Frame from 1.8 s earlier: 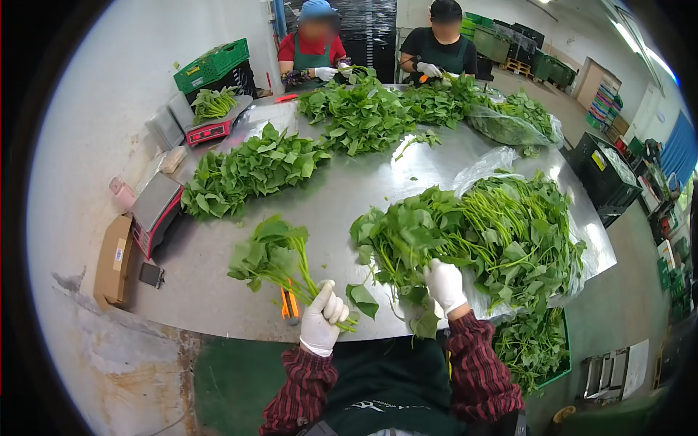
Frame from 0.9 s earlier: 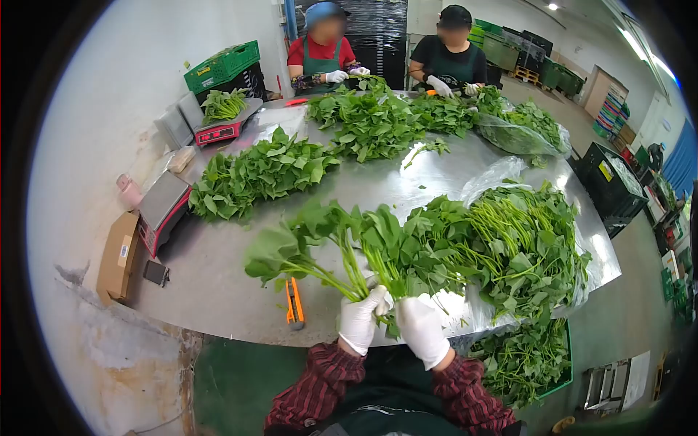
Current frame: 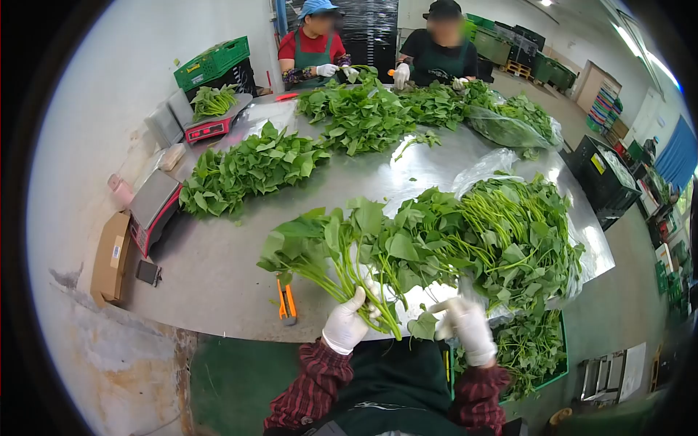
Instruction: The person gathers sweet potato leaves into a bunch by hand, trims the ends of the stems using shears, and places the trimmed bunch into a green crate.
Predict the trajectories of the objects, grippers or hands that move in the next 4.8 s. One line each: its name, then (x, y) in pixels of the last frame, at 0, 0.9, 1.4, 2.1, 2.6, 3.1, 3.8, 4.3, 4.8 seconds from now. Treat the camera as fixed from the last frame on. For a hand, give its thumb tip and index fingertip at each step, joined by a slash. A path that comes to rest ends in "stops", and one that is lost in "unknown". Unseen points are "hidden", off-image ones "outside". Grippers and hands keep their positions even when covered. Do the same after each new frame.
bunch of sweet potato leaves: (329, 259) (336, 259) (353, 270) (368, 271) (372, 266) (335, 260) (344, 263) (280, 260) (277, 270)
handful of sweet potato stems: hidden hidden hidden hidden hidden hidden hidden (428, 245) (428, 220)
left hand: (359, 286)/(368, 284) (360, 289)/(377, 292) (394, 312)/(398, 310) (396, 322)/(398, 321) (393, 317)/(398, 319) (374, 299)/(382, 293) (381, 306)/(392, 298) (327, 286)/(335, 284) (316, 290)/(324, 288)
right hand: (445, 306)/(437, 314) (496, 289)/(488, 287) (424, 285)/(429, 280) (433, 283)/(425, 280) (428, 292)/(427, 288) (554, 292)/(556, 288) (391, 334)/(383, 352) (408, 316)/(412, 316) (448, 261)/(449, 271)

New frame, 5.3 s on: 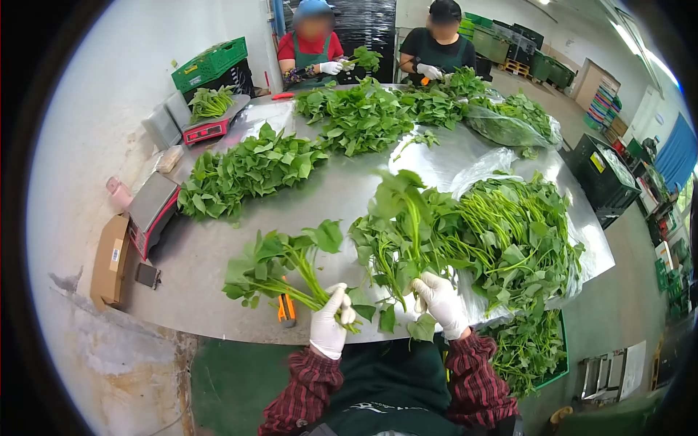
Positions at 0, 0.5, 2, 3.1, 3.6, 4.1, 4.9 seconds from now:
bunch of sweet potato leaves: (286, 268) (337, 246) (331, 259) (313, 266) (325, 262) (312, 268) (343, 267)
left hand: (338, 292)/(342, 288) (381, 283)/(382, 277) (358, 287)/(369, 288) (346, 287)/(356, 289) (372, 297)/(377, 295) (365, 297)/(374, 291) (384, 317)/(394, 310)
right hand: (415, 282)/(416, 293) (405, 311)/(408, 311) (462, 325)/(462, 328) (543, 313)/(548, 309) (389, 346)/(387, 356) (415, 339)/(405, 354) (391, 343)/(390, 353)

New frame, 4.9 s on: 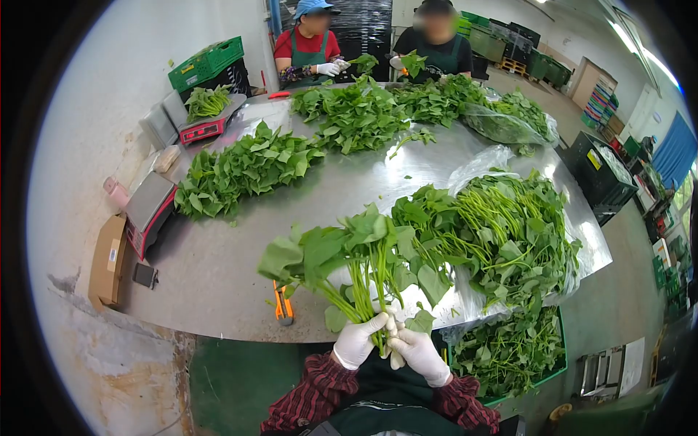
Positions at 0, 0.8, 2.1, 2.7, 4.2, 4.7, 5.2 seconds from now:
bunch of sweet potato leaves: (340, 264) (355, 268) (284, 265) (310, 248) (298, 257) (329, 255) (327, 255)
handful of sweet potato stems: hidden hidden (398, 232) (381, 236) hidden hidden hidden
left hand: (381, 314)/(391, 307) (386, 326)/(383, 319) (326, 290)/(331, 288) (359, 281)/(365, 274) (338, 279)/(346, 278) (377, 301)/(377, 302) (373, 296)/(371, 299)
right hand: (389, 340)/(388, 350) (433, 276)/(433, 279) (406, 291)/(411, 290) (406, 305)/(410, 302) (532, 294)/(541, 298) (378, 326)/(387, 324) (383, 325)/(385, 321)

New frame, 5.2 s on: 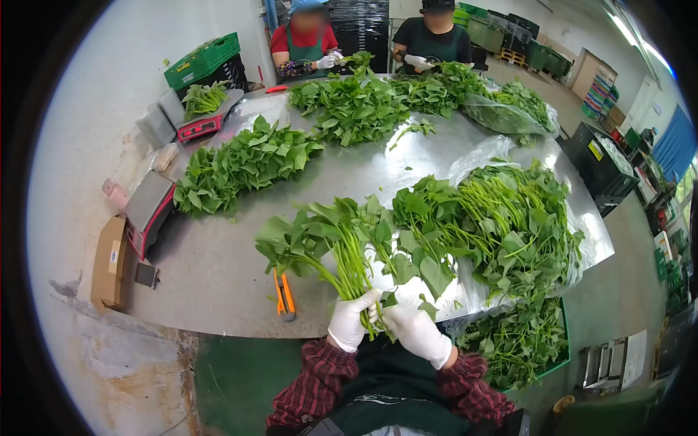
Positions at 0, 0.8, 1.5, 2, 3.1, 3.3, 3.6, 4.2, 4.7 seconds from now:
bunch of sweet potato leaves: (327, 249) (333, 253) (326, 253) (271, 266) (291, 276) (309, 276) (316, 282) (319, 275) (306, 278)
loose sweet potato leaves: hidden hidden hidden (371, 294) (371, 294) (371, 294) (372, 268) (496, 321) hidden
left hand: (376, 290)/(373, 293) (389, 298)/(381, 297) (373, 290)/(372, 292) (316, 278)/(326, 276) (337, 296)/(336, 290) (346, 295)/(348, 291) (346, 295)/(351, 288) (359, 298)/(364, 297) (350, 301)/(353, 302)
right hand: (386, 319)/(388, 315) (387, 319)/(391, 319) (385, 324)/(388, 323) (396, 279)/(408, 278) (426, 275)/(442, 268) (374, 284)/(396, 274) (383, 278)/(392, 276) (510, 350)/(518, 346) (440, 266)/(439, 260)

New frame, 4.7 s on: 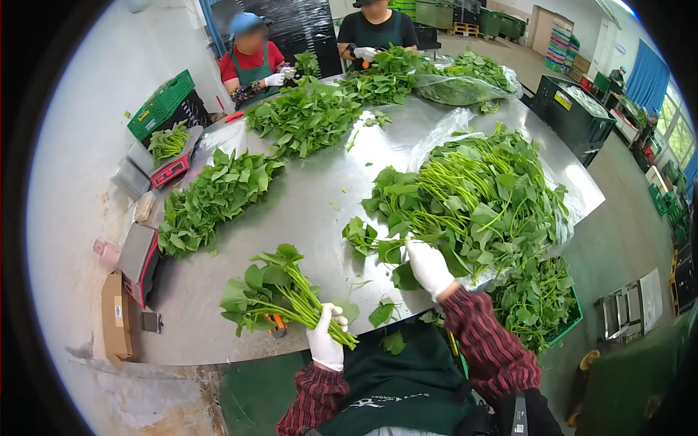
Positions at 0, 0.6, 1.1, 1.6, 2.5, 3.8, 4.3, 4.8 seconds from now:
bunch of sweet potato leaves: (279, 294) (268, 284) (285, 262) (274, 274) (274, 254) (308, 277) (281, 271) (298, 267)
leafy sweet potato sprig: (373, 241) (343, 236) hidden hidden hidden hidden hidden hidden
left hand: (326, 308)/(330, 309) (324, 300)/(319, 296) (341, 287)/(339, 280) (337, 288)/(332, 285) (332, 282)/(329, 285) (340, 299)/(347, 288) (330, 290)/(331, 281) (359, 301)/(356, 297)
right hand: (413, 255)/(411, 249) (380, 255)/(385, 262) (354, 291)/(357, 292) (361, 283)/(361, 287) (372, 300)/(365, 296) (375, 306)/(367, 327) (514, 265)/(525, 262) (365, 321)/(373, 317)

